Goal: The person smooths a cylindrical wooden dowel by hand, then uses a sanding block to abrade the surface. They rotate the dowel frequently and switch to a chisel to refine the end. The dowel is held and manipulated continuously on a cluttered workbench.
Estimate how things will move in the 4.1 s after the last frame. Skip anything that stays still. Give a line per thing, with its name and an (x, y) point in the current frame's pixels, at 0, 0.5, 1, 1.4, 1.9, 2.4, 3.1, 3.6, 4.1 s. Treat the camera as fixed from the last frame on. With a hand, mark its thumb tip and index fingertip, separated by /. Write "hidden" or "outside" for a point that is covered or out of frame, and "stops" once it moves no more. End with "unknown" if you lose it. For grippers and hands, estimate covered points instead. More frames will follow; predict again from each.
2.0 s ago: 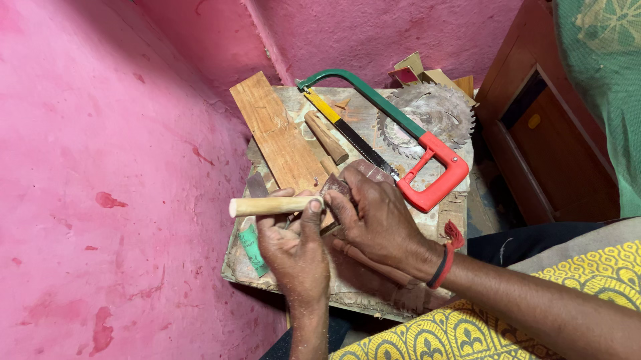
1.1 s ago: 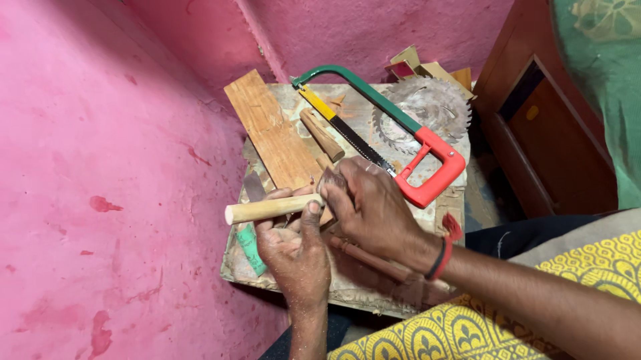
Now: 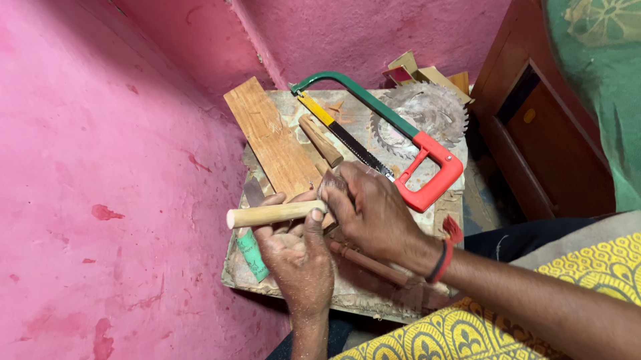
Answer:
pale wooden dowel: (276, 213) (275, 212) (274, 211) (280, 216) (275, 218) (274, 220) (281, 222) (272, 229) (278, 228)
reddish-brown sandpaper piece: (333, 186) (327, 182) (332, 189) (331, 180) (330, 191) (331, 199) (331, 191) (322, 201) (328, 205)
left hand: (314, 211)/(278, 194) (315, 210)/(279, 195) (316, 211)/(281, 197) (319, 212)/(288, 199) (315, 215)/(284, 200) (315, 218)/(283, 202) (320, 219)/(290, 204) (311, 221)/(287, 212) (318, 224)/(295, 210)
right hand: (322, 186)/(336, 186) (320, 187)/(327, 185) (326, 186)/(333, 188) (325, 190)/(338, 192) (321, 189)/(334, 190) (323, 190)/(335, 192) (322, 198)/(335, 198) (315, 198)/(326, 193) (321, 196)/(330, 198)

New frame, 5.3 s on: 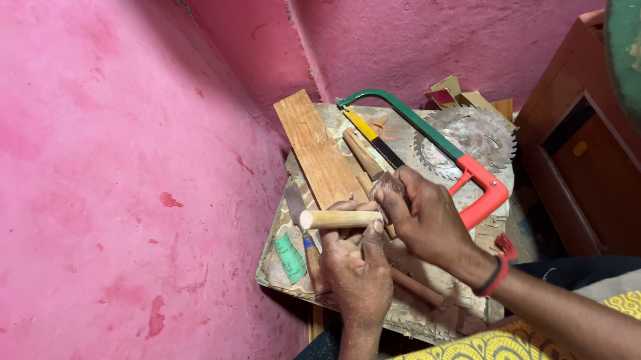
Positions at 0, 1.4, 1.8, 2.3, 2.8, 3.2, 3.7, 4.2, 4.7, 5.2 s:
pale wooden dowel: (342, 219) (326, 226) (331, 229) (334, 229) (334, 225) (339, 219) (341, 221) (338, 222) (331, 222) (328, 218)
reddish-brown sandpaper piece: (389, 189) (383, 211) (381, 197) (383, 199) (386, 203) (388, 189) (388, 187) (388, 198) stops
left hand: (375, 224)/(351, 204) (360, 218)/(336, 213) (358, 215)/(335, 214) (361, 217)/(341, 212) (365, 220)/(344, 210) (370, 222)/(350, 208) (374, 223)/(351, 208) (373, 222)/(349, 208) (369, 223)/(345, 207) (369, 224)/(344, 204)

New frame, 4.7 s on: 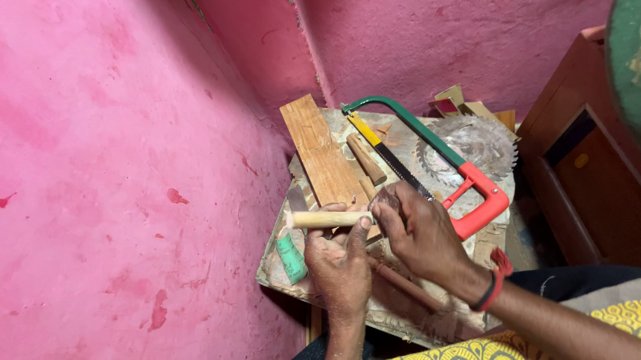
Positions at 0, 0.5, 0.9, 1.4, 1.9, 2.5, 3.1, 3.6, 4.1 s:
reddish-brown sandpaper piece: (385, 201) (383, 200) (381, 193) (383, 194) (385, 186) (386, 202) (384, 185) (381, 200) (380, 208)
left hand: (367, 220)/(343, 205) (367, 221)/(343, 202) (368, 220)/(350, 205) (369, 222)/(354, 207) (373, 221)/(355, 202) (369, 220)/(349, 201) (375, 221)/(357, 202) (367, 217)/(350, 206) (359, 216)/(345, 210)

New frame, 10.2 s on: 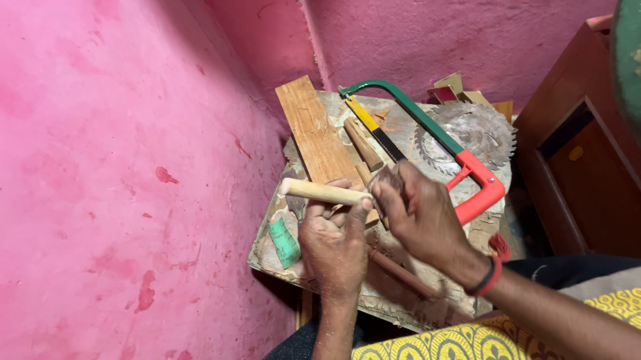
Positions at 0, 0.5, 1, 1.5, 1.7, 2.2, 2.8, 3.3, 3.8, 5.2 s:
pale wooden dowel: (327, 194) (337, 194) (320, 194) (320, 198) (321, 198) (320, 198) (318, 198) (326, 198) (327, 194) (340, 198)
reddish-brown sandpaper piece: (385, 183) (384, 168) (386, 171) (386, 173) (386, 173) (387, 174) (377, 184) (381, 174) (380, 169) (405, 160)
left hand: (369, 203)/(349, 187) (377, 203)/(357, 184) (345, 196)/(328, 182) (344, 200)/(328, 186) (351, 201)/(329, 186) (358, 202)/(335, 185) (359, 196)/(338, 183) (368, 198)/(345, 184) stops
right hand: (382, 179)/(389, 186) (376, 172)/(389, 181) (377, 169)/(384, 184) (381, 167)/(380, 183) (382, 166)/(380, 182) (380, 168)/(381, 184) (373, 179)/(382, 189) (376, 171)/(387, 180) (375, 173)/(389, 181) (394, 151)/(393, 164)

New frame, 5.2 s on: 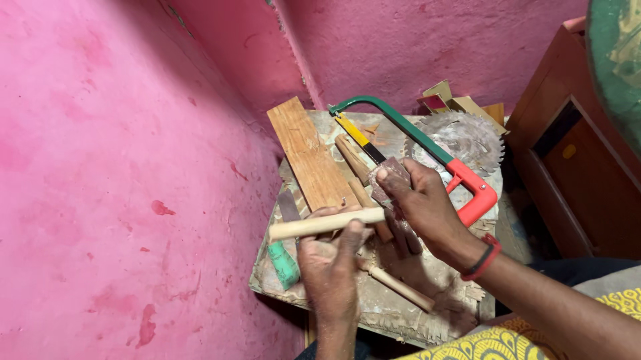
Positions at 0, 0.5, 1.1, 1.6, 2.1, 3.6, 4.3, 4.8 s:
pale wooden dowel: (327, 223) (317, 222) (308, 218) (290, 215) (292, 219) (215, 232) (200, 239) (196, 236)
reddish-brown sandpaper piece: (390, 179) (383, 181) (379, 182) (394, 178) (388, 188) (385, 199) stops
left hand: (356, 222)/(335, 207) (326, 219)/(327, 209) (310, 214)/(311, 205) (326, 217)/(306, 201) (326, 217)/(305, 202) (201, 229)/(234, 225) (183, 239)/(220, 226) (179, 235)/(219, 224)
right hand: (377, 172)/(377, 185) (383, 172)/(389, 189) (372, 185)/(377, 188) (385, 166)/(390, 157) (384, 191)/(384, 173) (365, 251)/(371, 242) (288, 258)/(292, 238) (276, 245)/(278, 222)

